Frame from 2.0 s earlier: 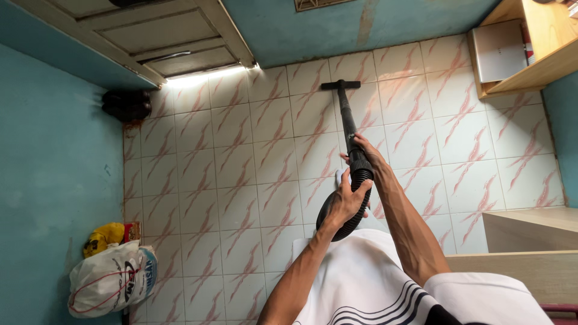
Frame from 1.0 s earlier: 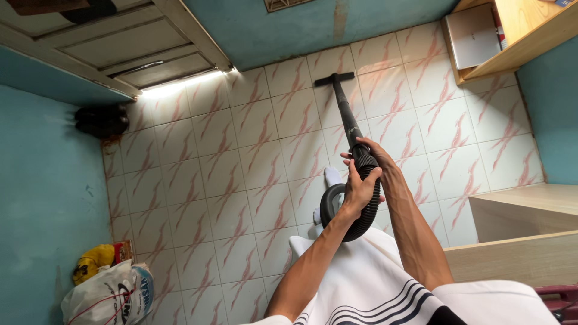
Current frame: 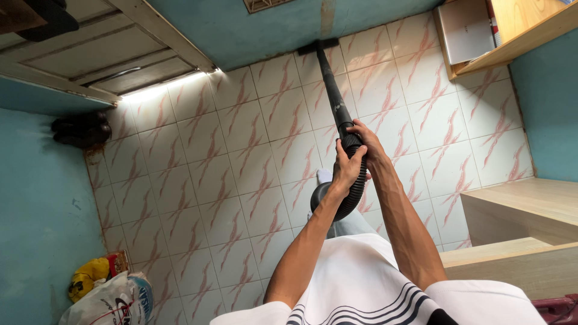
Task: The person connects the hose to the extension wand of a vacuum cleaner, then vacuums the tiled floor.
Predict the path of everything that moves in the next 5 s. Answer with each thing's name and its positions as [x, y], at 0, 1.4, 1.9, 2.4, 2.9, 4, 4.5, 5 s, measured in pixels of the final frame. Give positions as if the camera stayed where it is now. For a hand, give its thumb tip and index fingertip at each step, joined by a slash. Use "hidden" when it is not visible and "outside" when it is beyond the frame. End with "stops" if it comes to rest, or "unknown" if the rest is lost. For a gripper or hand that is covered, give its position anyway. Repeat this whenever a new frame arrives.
black vacuum wand with floor nozzle and hose: [337, 103] [342, 141] [335, 104] [338, 103] [348, 139] [366, 122] [359, 88] [350, 104]
left hand: [364, 148]/[337, 140] [372, 192]/[345, 177] [362, 149]/[342, 141] [365, 150]/[343, 142] [374, 192]/[351, 178] [386, 177]/[366, 167] [378, 138]/[362, 134] [371, 151]/[358, 144]
right hand: [350, 129]/[353, 120] [354, 163]/[356, 151] [346, 131]/[348, 120] [349, 131]/[352, 120] [357, 166]/[360, 152] [371, 156]/[373, 142] [365, 123]/[366, 111] [360, 133]/[363, 120]

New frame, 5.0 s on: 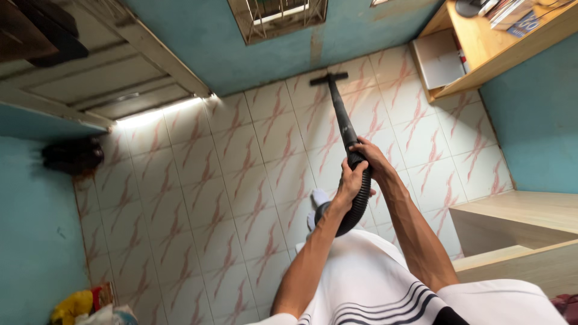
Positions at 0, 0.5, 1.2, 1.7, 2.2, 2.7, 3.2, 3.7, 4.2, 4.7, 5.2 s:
black vacuum wand with floor nozzle and hose: [344, 121] [358, 144] [376, 123] [374, 118] [377, 123] [394, 140] [408, 149] [411, 131] [408, 102] [406, 107] [422, 129]
left hand: [366, 162]/[353, 158] [388, 186]/[371, 180] [411, 172]/[386, 166] [404, 153]/[386, 150] [408, 157]/[391, 156] [431, 178]/[406, 175] [450, 192]/[423, 186] [450, 176]/[421, 170] [441, 143]/[417, 139] [437, 149]/[416, 147] [459, 174]/[431, 172]
right hand: [353, 147]/[355, 137] [371, 167]/[367, 161] [388, 156]/[385, 145] [382, 137]/[379, 130] [384, 141]/[381, 132] [401, 158]/[398, 149] [420, 169]/[416, 159] [420, 156]/[415, 147] [414, 129]/[410, 121] [412, 135]/[410, 126] [428, 156]/[423, 146]

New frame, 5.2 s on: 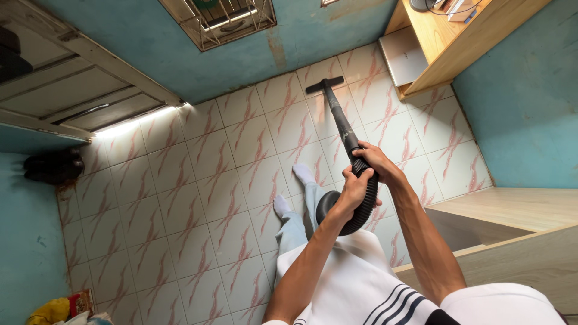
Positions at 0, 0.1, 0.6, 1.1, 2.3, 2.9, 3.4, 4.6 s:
black vacuum wand with floor nozzle and hose: [343, 125] [345, 128] [343, 122] [334, 101] [336, 130] [353, 138] [347, 115] [354, 111]
left hand: [370, 169]/[353, 168] [373, 173]/[356, 172] [371, 168]/[355, 167] [356, 145]/[340, 144] [365, 182]/[351, 179] [377, 187]/[363, 181] [367, 158]/[351, 154] [368, 162]/[354, 158]
right hand: [355, 152]/[355, 143] [358, 155]/[358, 146] [356, 151]/[357, 142] [344, 132]/[347, 123] [354, 161]/[356, 151] [367, 165]/[369, 155] [357, 142]/[359, 132] [359, 145]/[365, 136]

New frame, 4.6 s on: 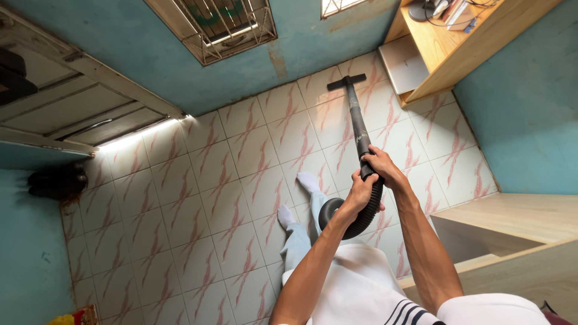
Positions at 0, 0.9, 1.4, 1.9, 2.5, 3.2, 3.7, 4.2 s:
black vacuum wand with floor nozzle and hose: [359, 125] [356, 111] [350, 101] [358, 112] [372, 130] [384, 113] [375, 93] [374, 98]
left hand: [376, 176]/[361, 172] [376, 160]/[361, 158] [366, 149]/[351, 150] [381, 156]/[386, 175] [389, 173]/[392, 187] [411, 180]/[398, 174] [395, 151]/[381, 144] [386, 156]/[377, 153]
right hand: [365, 158]/[370, 147] [364, 145]/[366, 136] [359, 129]/[356, 123] [367, 137]/[367, 133] [381, 151]/[382, 144] [390, 140]/[389, 137] [379, 116]/[379, 116] [376, 122]/[378, 123]

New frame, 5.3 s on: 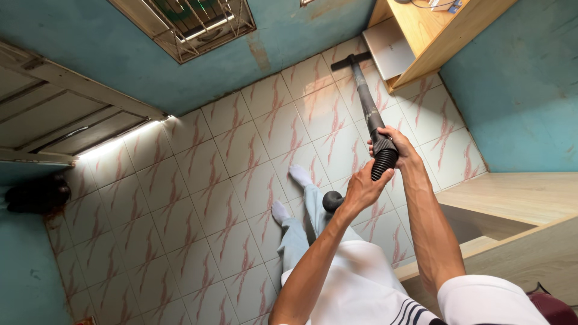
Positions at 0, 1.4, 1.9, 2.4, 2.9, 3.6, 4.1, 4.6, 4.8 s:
black vacuum wand with floor nozzle and hose: [368, 104] [362, 105] [346, 126] [308, 102] [322, 72] [324, 42] [288, 54] [261, 65] [244, 73]
left hand: [391, 171]/[381, 169] [375, 170]/[368, 166] [358, 193]/[348, 173] [315, 166]/[306, 139] [309, 137]/[304, 112] [292, 80]/[286, 71] [248, 78]/[252, 86] [225, 93]/[230, 97] [209, 102]/[215, 103]
right hand: [380, 129]/[379, 129] [368, 127]/[361, 137] [355, 137]/[352, 144] [331, 118]/[319, 129] [335, 101]/[318, 105] [308, 73]/[294, 76] [256, 71]/[271, 82] [233, 88]/[251, 96] [217, 95]/[238, 103]

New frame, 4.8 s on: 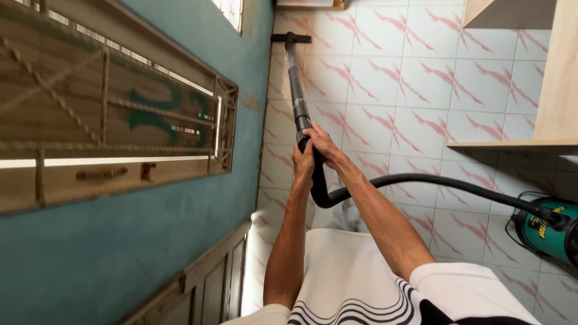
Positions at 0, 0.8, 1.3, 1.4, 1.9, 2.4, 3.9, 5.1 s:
black vacuum wand with floor nozzle and hose: [298, 95] [281, 122] [281, 90] [281, 81] [284, 55] [278, 66] [280, 196] [279, 165]
left hand: [309, 139]/[307, 139] [296, 169]/[294, 166] [294, 138]/[296, 139] [294, 129]/[295, 132] [297, 101]/[297, 106] [292, 115]/[294, 120] [297, 239]/[298, 235] [296, 211]/[296, 210]
right hand: [304, 131]/[311, 123] [293, 158]/[301, 148] [292, 128]/[298, 122] [292, 120]/[299, 114] [294, 94]/[302, 90] [284, 108]/[296, 99] [289, 229]/[294, 213] [287, 204]/[296, 187]

